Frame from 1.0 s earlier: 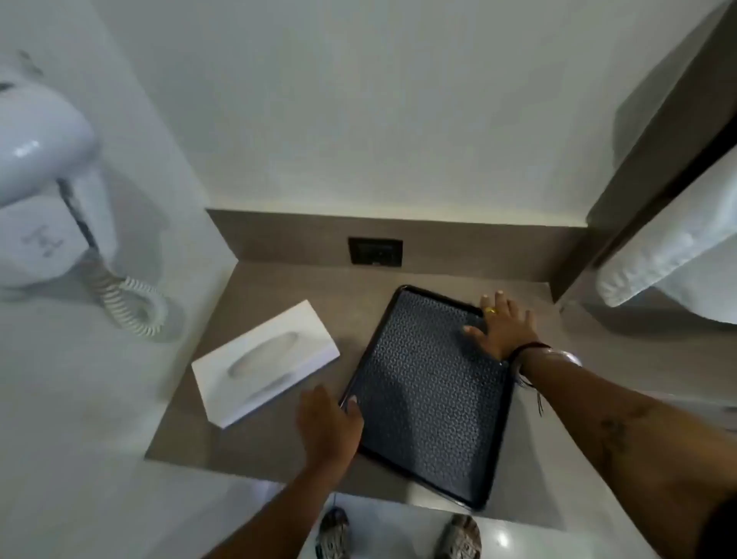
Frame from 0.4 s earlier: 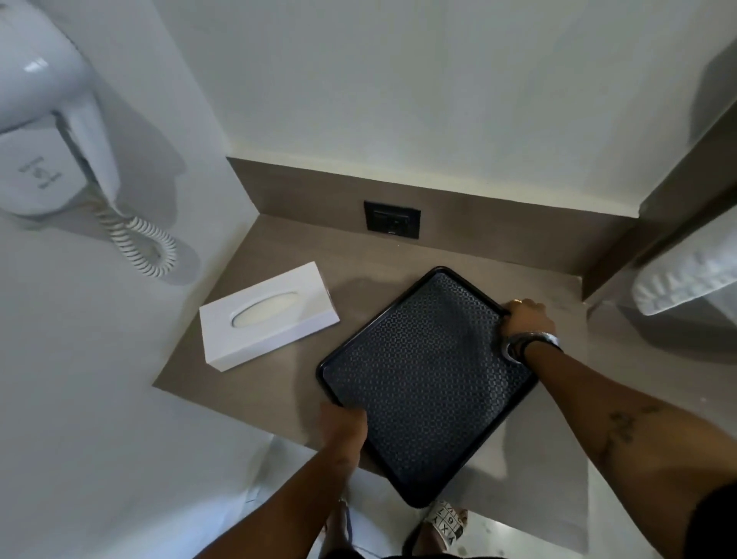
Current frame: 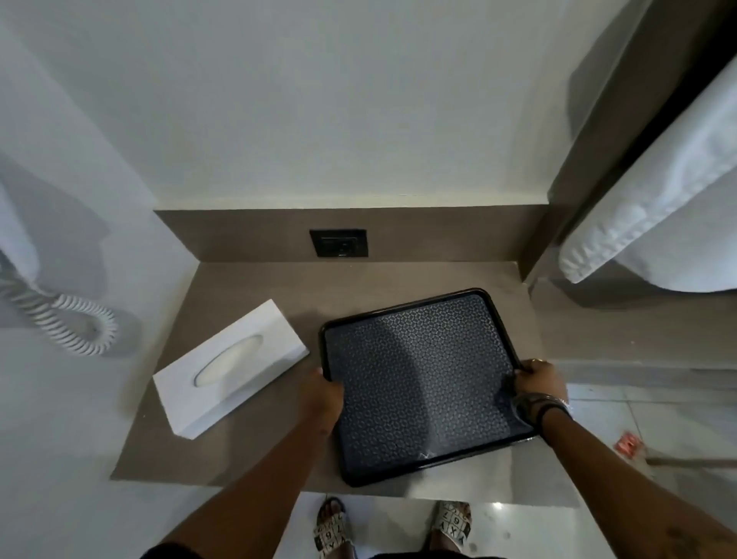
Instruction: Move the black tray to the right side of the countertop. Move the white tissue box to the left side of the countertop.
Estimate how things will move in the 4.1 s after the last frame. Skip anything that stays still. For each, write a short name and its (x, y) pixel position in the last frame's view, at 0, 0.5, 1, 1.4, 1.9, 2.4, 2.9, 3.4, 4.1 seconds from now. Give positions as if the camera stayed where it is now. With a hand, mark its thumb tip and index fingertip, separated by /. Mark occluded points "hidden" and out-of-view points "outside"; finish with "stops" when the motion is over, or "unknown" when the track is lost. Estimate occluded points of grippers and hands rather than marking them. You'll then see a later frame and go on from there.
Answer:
black tray: (420, 384) (413, 381) (418, 377) (418, 369) (417, 324) (417, 316) stops
white tissue box: (230, 368) (230, 368) (230, 368) (230, 368) (230, 368) (230, 368) (230, 368) (234, 362) (210, 314)
left hand: (334, 386)/(342, 389) (328, 368)/(326, 364) (390, 493)/(375, 436) (385, 487)/(371, 430) (392, 421)/(371, 378) (390, 406)/(372, 362) (317, 366)/(294, 321) (258, 392)/(229, 319) (242, 320)/(187, 284)
right hand: (517, 377)/(513, 371) (509, 390)/(509, 389) (425, 483)/(445, 438) (414, 481)/(441, 434) (413, 409)/(435, 373) (414, 396)/(434, 360) (336, 438)/(342, 390) (293, 449)/(317, 401) (292, 448)/(317, 398)

